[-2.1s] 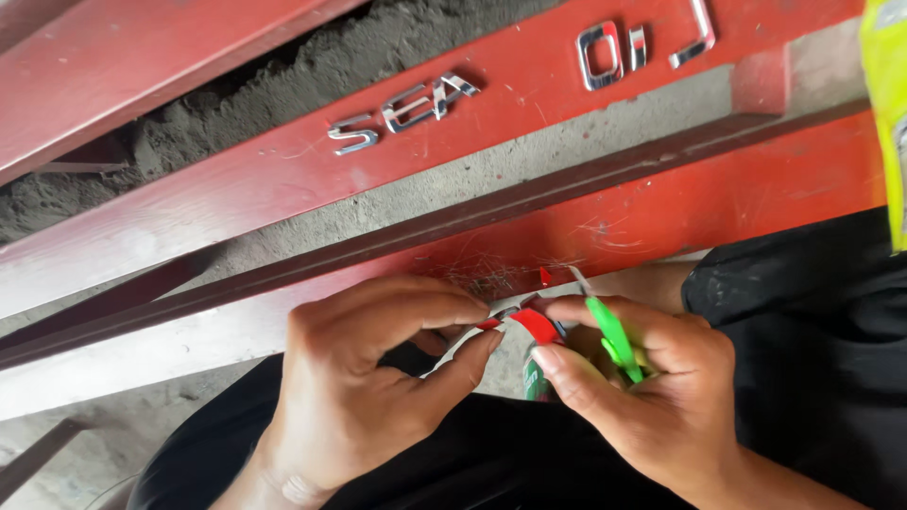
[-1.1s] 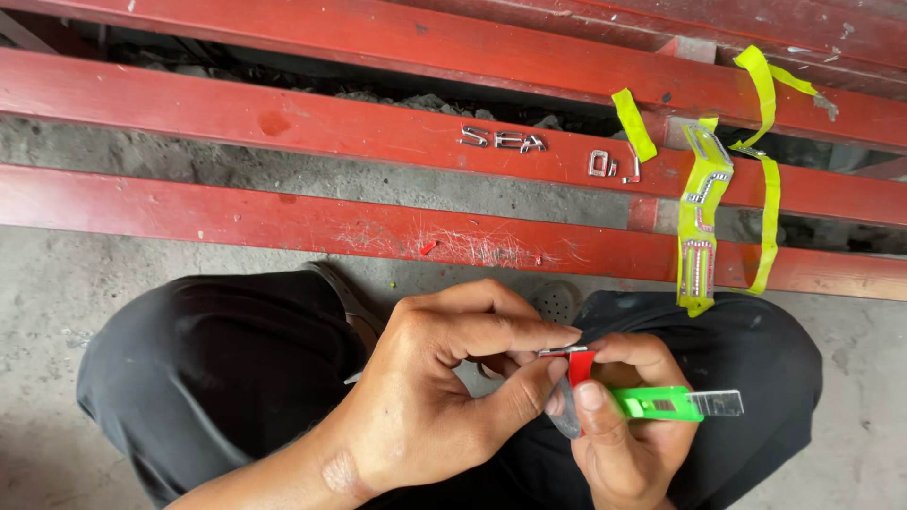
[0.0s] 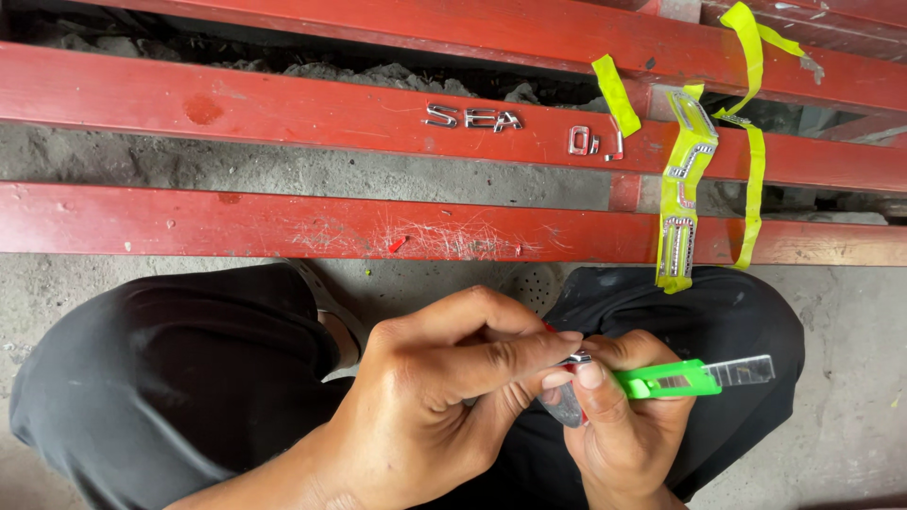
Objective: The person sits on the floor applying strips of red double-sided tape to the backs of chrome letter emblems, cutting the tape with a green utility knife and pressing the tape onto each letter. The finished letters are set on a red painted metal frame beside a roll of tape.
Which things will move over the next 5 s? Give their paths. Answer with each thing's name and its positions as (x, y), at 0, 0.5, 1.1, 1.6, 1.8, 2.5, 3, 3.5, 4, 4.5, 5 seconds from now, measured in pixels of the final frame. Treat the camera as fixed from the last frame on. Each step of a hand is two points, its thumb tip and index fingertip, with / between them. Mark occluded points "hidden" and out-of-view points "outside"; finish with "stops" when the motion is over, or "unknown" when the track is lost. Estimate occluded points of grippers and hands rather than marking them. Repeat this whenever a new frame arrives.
green utility knife: (669, 380) (669, 396) (649, 401) (626, 402) (630, 404) (625, 401) (620, 410) (605, 394) (593, 402) (590, 397) (595, 407)
roll of red double-sided tape: (564, 401) (565, 380) (551, 351) (554, 337) stops
chrome letter emblem: (574, 358) (582, 365) (568, 371) (554, 359) (558, 359) (550, 361) (542, 366) (525, 357) (518, 348) (513, 356) (518, 358)
left hand: (556, 376)/(583, 339) (567, 376)/(583, 346) (561, 376)/(579, 355) (554, 370)/(566, 346) (555, 369)/(567, 344) (550, 375)/(561, 346) (555, 382)/(562, 350) (551, 373)/(548, 348) (504, 358)/(506, 342) (505, 369)/(504, 352) (500, 363)/(505, 353)
right hand: (590, 370)/(589, 362) (585, 372)/(591, 371) (566, 378)/(580, 362) (551, 371)/(562, 361) (553, 371)/(565, 357) (551, 374)/(562, 357) (550, 376)/(561, 355) (533, 377)/(553, 350) (521, 375)/(555, 330) (521, 379)/(536, 338) (524, 380)/(540, 345)

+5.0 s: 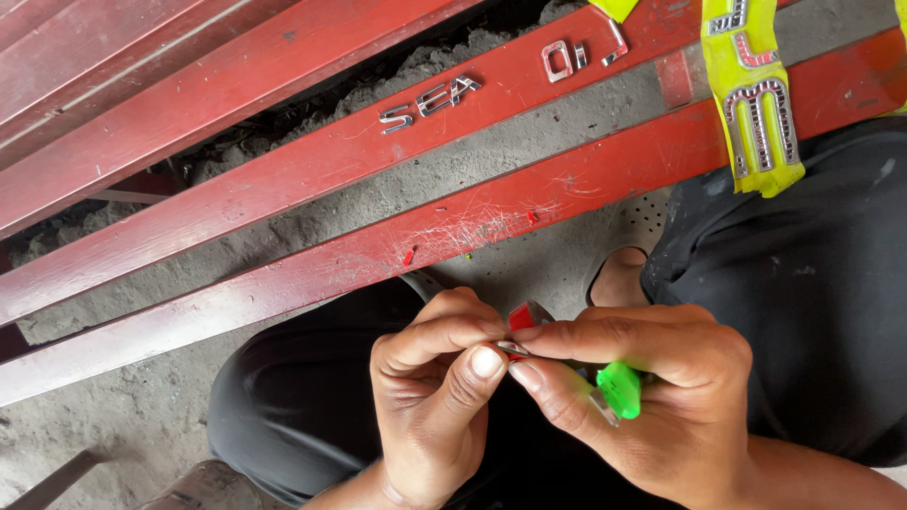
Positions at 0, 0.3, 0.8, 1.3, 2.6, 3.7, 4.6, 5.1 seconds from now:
green utility knife: (618, 390) (630, 382) (634, 368) (651, 383) (573, 237) (556, 257) (550, 253) (546, 257)
roll of red double-sided tape: (531, 322) (536, 318) (534, 325) (553, 311) (570, 155) (561, 155) stops
chrome letter emblem: (512, 348) (514, 342) (508, 353) (518, 352) (491, 234) (492, 206) stops
left hand: (492, 359)/(500, 344) (484, 359)/(502, 329) (477, 370)/(442, 293) (528, 390)/(506, 349) (485, 264)/(487, 246) (459, 253)/(478, 212) stops
right hand: (525, 372)/(527, 330) (532, 367)/(534, 326) (537, 364)/(538, 332) (550, 368)/(559, 337) (528, 211)/(547, 177) (542, 276)/(550, 229) (543, 275)/(547, 236) (539, 278)/(542, 237)

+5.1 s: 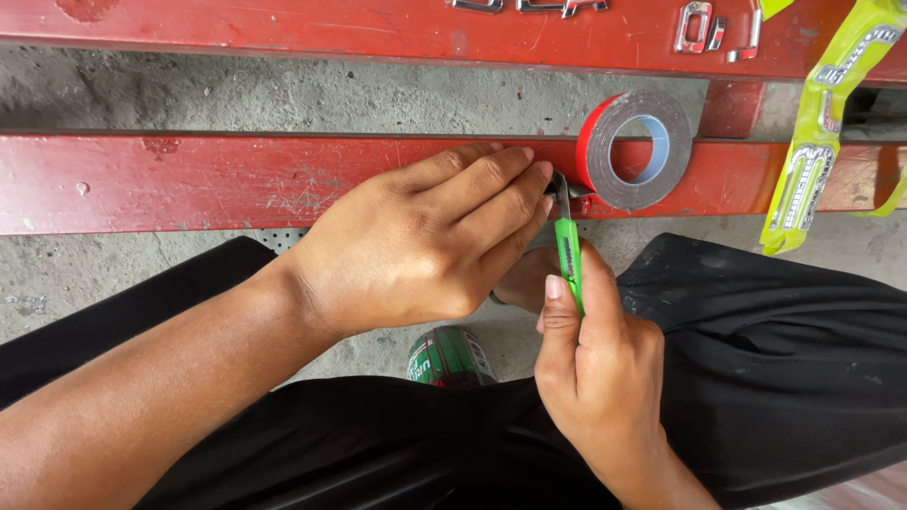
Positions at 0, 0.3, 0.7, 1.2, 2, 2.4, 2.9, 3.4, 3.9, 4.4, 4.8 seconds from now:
green utility knife: (568, 258) (569, 255) (569, 254) (568, 255) (602, 350) (644, 203) (761, 229) (598, 274) (562, 257) stops
roll of red double-sided tape: (635, 150) (635, 150) (635, 150) (635, 150) (635, 150) (643, 154) (715, 168) stops
chrome letter emblem: (553, 187) (551, 189) (552, 187) (557, 195) (558, 206) (552, 209) (549, 208) (545, 207) (541, 185) stops
left hand: (498, 227)/(539, 192) (492, 234)/(533, 195) (489, 238)/(534, 191) (488, 243)/(533, 196) (487, 260)/(535, 203) (487, 250)/(531, 207) (548, 242)/(565, 217) (527, 223)/(622, 105) (523, 207)/(617, 96) (522, 199)/(616, 92) (520, 197)/(617, 105)
right hand: (552, 280)/(568, 234) (556, 278)/(569, 233) (556, 281)/(576, 236) (555, 287)/(579, 243) (589, 363)/(607, 318) (603, 219)/(644, 202) (691, 240)/(744, 190) (590, 290)/(590, 263) (557, 275)/(561, 251) stops

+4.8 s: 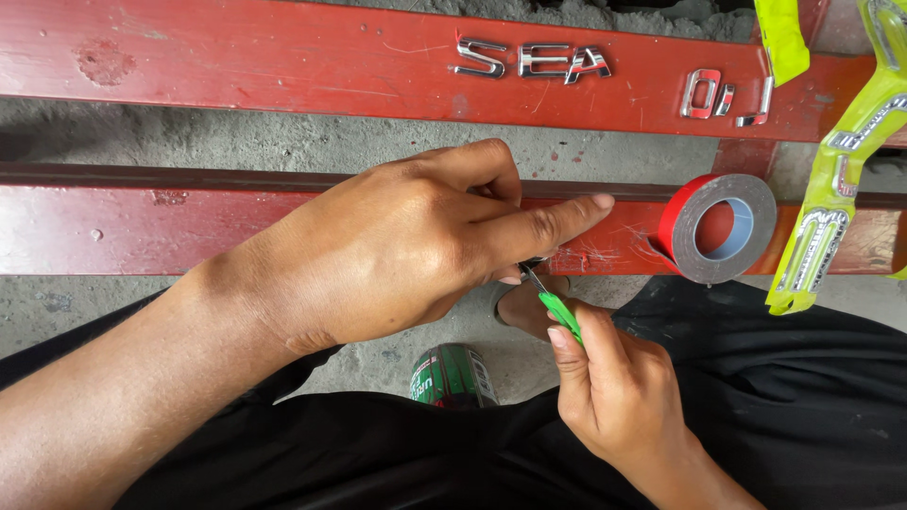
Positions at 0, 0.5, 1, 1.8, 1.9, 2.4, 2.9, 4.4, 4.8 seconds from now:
green utility knife: (560, 313) (559, 294) (553, 297) (554, 308) (554, 310) (565, 321) (584, 320) (559, 297) (557, 297)
chrome letter emblem: (529, 264) hidden hidden hidden hidden hidden hidden (510, 256) (513, 255)
left hand: (508, 268)/(605, 194) (492, 251)/(612, 181) (504, 256)/(595, 194) (512, 276)/(537, 256) (511, 276)/(533, 260) (510, 274)/(533, 261) (489, 281)/(593, 237) (492, 272)/(583, 222) (493, 266)/(559, 232)
right hand: (555, 329)/(558, 303) (561, 319)/(573, 304) (560, 324)/(585, 335) (557, 340)/(590, 353) (558, 342)/(590, 354) (569, 357)/(597, 363) (588, 339)/(606, 344) (562, 320)/(585, 319) (563, 319)/(580, 301)

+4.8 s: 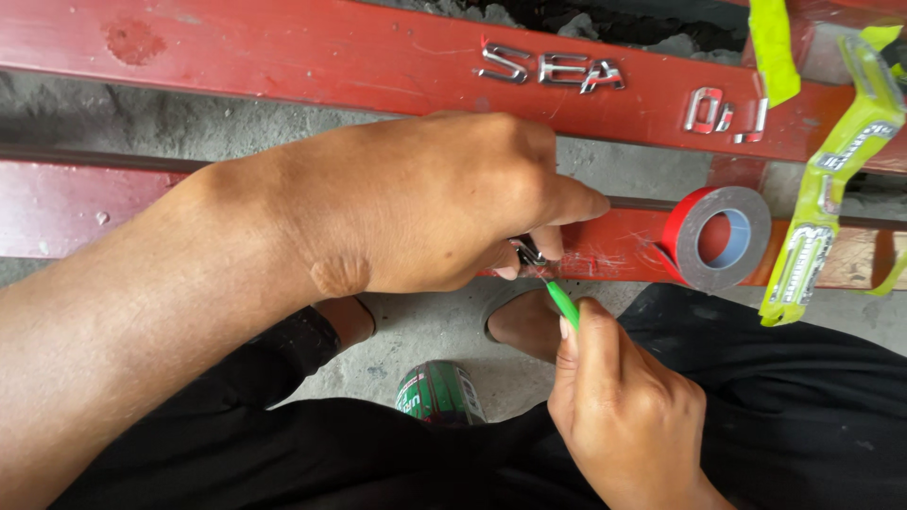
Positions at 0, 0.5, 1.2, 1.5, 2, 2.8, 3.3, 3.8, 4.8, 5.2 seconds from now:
green utility knife: (563, 302) (563, 300) (562, 303) (561, 306) (569, 323) (571, 339) (557, 320) (553, 311) (558, 311) (551, 316)
chrome letter emblem: (529, 252) (532, 258) (532, 265) (532, 268) (533, 273) (521, 281) (521, 269) (521, 255) (518, 237) (524, 244)
left hand: (508, 263)/(576, 230) (515, 252)/(555, 240) (487, 221)/(507, 212) (509, 216)/(512, 210) (473, 251)/(525, 236) (508, 314)/(593, 231) (504, 304)/(593, 215) (508, 281)/(602, 191) (508, 264)/(585, 181) (506, 274)/(582, 192)
right hand: (569, 324)/(586, 307) (580, 324)/(602, 341) (587, 327)/(609, 356) (590, 328)/(611, 361) (593, 347)/(614, 376) (565, 353)/(581, 359) (556, 338)/(570, 343) (557, 328)/(569, 329) (571, 333)/(584, 325) (576, 345)/(596, 340)

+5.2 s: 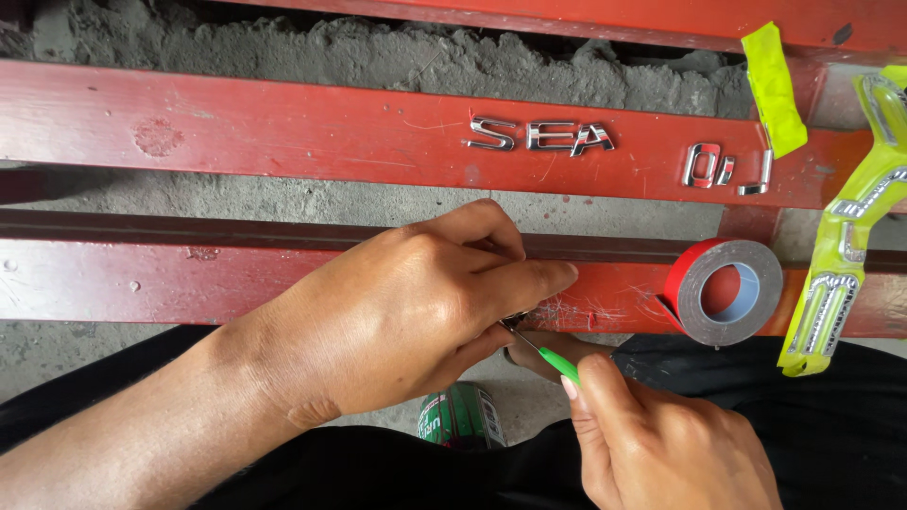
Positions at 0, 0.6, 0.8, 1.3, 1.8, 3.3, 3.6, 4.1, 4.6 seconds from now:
green utility knife: (558, 364) (576, 372) (615, 401) (594, 356) (593, 357) (591, 350) (593, 353) (685, 399) outside
chrome letter emblem: (512, 320) (510, 323) (510, 321) (503, 315) (505, 319) (510, 320) (515, 322) (506, 341) outside
left hand: (496, 347)/(568, 272) (493, 336)/(560, 274) (495, 341)/(571, 258) (485, 327)/(566, 252) (475, 325)/(562, 268) (510, 374)/(538, 314) (489, 329)/(548, 308) (497, 360)/(583, 306) outside/(597, 475)
right hand: (583, 396)/(604, 391) (601, 405)/(613, 392) (618, 416)/(632, 401) (609, 378)/(621, 360) (601, 372)/(618, 361) (606, 372)/(638, 386) (615, 376)/(651, 395) (668, 412)/(685, 415) outside/(560, 501)

